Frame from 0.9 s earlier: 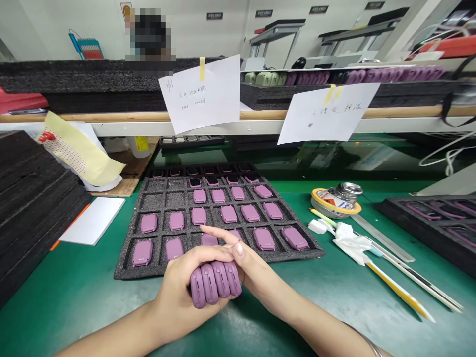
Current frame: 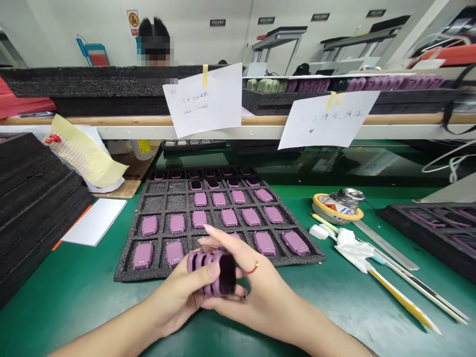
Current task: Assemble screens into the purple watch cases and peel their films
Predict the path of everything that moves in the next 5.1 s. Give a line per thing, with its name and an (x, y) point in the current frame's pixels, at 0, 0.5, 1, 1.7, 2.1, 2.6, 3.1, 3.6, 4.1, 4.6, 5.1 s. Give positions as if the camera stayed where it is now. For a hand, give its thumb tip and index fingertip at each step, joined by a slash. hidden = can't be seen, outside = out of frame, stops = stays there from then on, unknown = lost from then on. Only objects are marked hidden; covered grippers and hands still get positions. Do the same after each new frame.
purple watch case with screen: (226, 275) (218, 270) (214, 274) (215, 275) (221, 280) (217, 269) (218, 224) (212, 232) stops
purple watch case with screen: (213, 275) (204, 270) (198, 276) (201, 276) (207, 271) (200, 275) (212, 287) (208, 270) (211, 272) stops
purple watch case with screen: (202, 273) (195, 271) (190, 276) (192, 274) (197, 266) (193, 275) (201, 285) (194, 273) (195, 275) stops
purple watch case with screen: (192, 268) (186, 267) (182, 272) (184, 271) (189, 265) (187, 269) (193, 279) (187, 275) (188, 278) stops
clear screen film: (228, 274) (222, 258) (208, 235) (219, 275) hidden hidden hidden hidden hidden hidden hidden
clear screen film: hidden hidden hidden hidden hidden hidden (214, 289) (209, 271) (238, 240) (226, 259) (210, 275)
left hand: (225, 263)/(235, 258) (209, 255)/(224, 261) (201, 255)/(238, 274) (202, 261)/(221, 253) (215, 264)/(221, 255) (204, 251)/(229, 265) (219, 261)/(229, 266) (200, 238)/(218, 261) (206, 243)/(225, 257) (204, 246)/(223, 263) (202, 242)/(221, 255)
right hand: (208, 290)/(206, 228) (225, 265)/(233, 270) (209, 294)/(212, 247) (243, 307)/(219, 301) (208, 302)/(210, 255) (209, 311)/(212, 239) (215, 230)/(217, 211) (208, 297)/(214, 271) (260, 229)/(260, 243) (243, 273)/(234, 268) (231, 302)/(211, 293)

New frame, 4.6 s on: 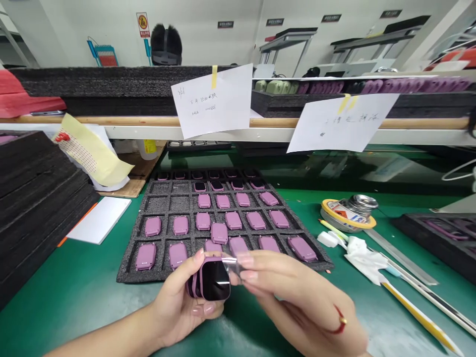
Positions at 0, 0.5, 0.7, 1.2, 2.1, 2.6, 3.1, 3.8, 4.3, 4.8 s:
purple watch case with screen: (215, 280) (215, 278) (215, 278) (218, 280) (218, 231) stops
purple watch case with screen: (199, 282) (200, 281) (198, 281) (198, 285) (210, 276) (215, 276) (216, 278) (217, 279) (219, 290) (216, 292)
purple watch case with screen: (191, 284) (193, 283) (191, 284) (189, 283) (195, 283) (199, 285) (199, 286) (199, 286) (201, 280) (195, 285)
clear screen film: (231, 265) (214, 280) (216, 280) hidden hidden hidden hidden hidden hidden hidden
clear screen film: hidden hidden hidden hidden (211, 276) (216, 277) (246, 259) (217, 280) hidden hidden
left hand: (209, 249)/(227, 267) (206, 246)/(225, 259) (209, 248)/(224, 268) (208, 253)/(221, 269) (208, 242)/(231, 267) (208, 245)/(221, 266) (206, 242)/(232, 260) (206, 248)/(228, 261) (216, 259)/(221, 278) (209, 249)/(216, 268)
right hand: (249, 280)/(241, 275) (236, 310)/(215, 300) (214, 302)/(212, 270) (221, 295)/(216, 252) (226, 239)/(225, 215) (223, 280)/(226, 286) (275, 245)/(275, 258) (250, 311)/(219, 296) (210, 301)/(211, 264) (210, 326)/(210, 266)

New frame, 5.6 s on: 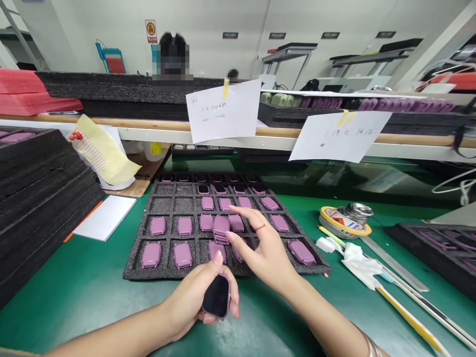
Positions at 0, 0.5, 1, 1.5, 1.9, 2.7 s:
purple watch case with screen: (216, 296) (220, 267) (220, 271) (220, 273) (220, 271) (227, 259)
clear screen film: (216, 296) (220, 268) (252, 236) (223, 274) (222, 270) hidden
left hand: (227, 246)/(234, 297) (218, 236)/(231, 263) (216, 237)/(238, 262) (215, 240)/(232, 265) (218, 240)/(230, 265) (219, 240)/(227, 273)
right hand: (229, 231)/(229, 210) (221, 277)/(226, 280) (268, 242)/(267, 243) (247, 293)/(232, 283) (219, 299)/(215, 267) (226, 269)/(223, 238)

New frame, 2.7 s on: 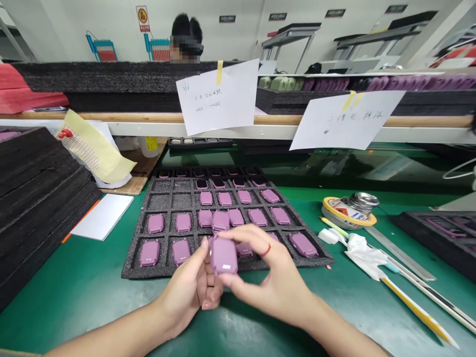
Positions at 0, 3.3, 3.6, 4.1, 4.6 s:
stack of purple watch cases: hidden (215, 182) (234, 174) (251, 173) (254, 176)
right hand: (224, 267)/(219, 236) (209, 183)/(208, 178) (226, 175)/(226, 171) (243, 175)/(242, 171) (245, 178)/(246, 173)

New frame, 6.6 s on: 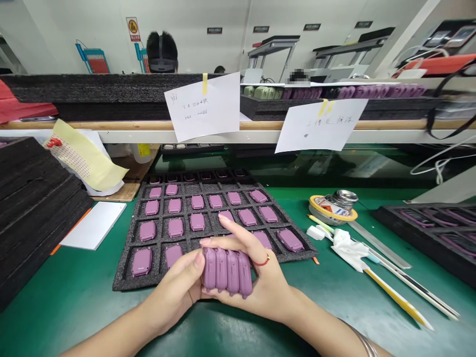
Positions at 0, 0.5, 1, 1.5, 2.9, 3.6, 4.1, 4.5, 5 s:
stack of purple watch cases: (227, 272) (219, 275) (221, 278) (220, 277) (214, 286) (221, 272) stops
left hand: (209, 255)/(226, 270) (235, 284)/(224, 250) (241, 304)/(229, 262) (241, 302)/(226, 265) (233, 297)/(234, 264) (243, 322)/(203, 221) (240, 303)/(223, 260) (234, 293)/(223, 249) (218, 271)/(224, 249)
right hand: (206, 292)/(222, 217) (204, 292)/(213, 223) (205, 297)/(217, 225) (205, 300)/(214, 226) (231, 245)/(201, 230) (201, 297)/(218, 217) (204, 296)/(219, 224) (205, 294)/(219, 223) (207, 289)/(219, 223)

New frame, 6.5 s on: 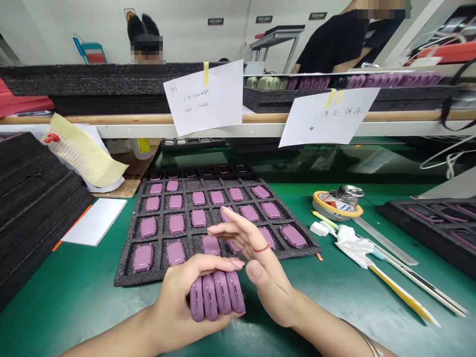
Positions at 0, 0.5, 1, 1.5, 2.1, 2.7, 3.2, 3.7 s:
stack of purple watch cases: (216, 295) (218, 287) (221, 274) (205, 265) (207, 267) (206, 274) stops
clear screen film: hidden hidden hidden (219, 261) (225, 254) (203, 234) (209, 239) (214, 222)
left hand: (236, 312)/(234, 268) (231, 298)/(233, 260) (237, 303)/(208, 221) (215, 254)/(229, 256) (209, 256)/(227, 259) (202, 259)/(237, 271) (202, 259)/(237, 271) (203, 255)/(230, 265)
right hand: (250, 267)/(225, 212) (221, 271)/(201, 232) (205, 301)/(219, 211) (213, 284)/(209, 231) (239, 248)/(241, 257) (210, 298)/(213, 246) (210, 298)/(213, 247) (216, 289)/(207, 251)

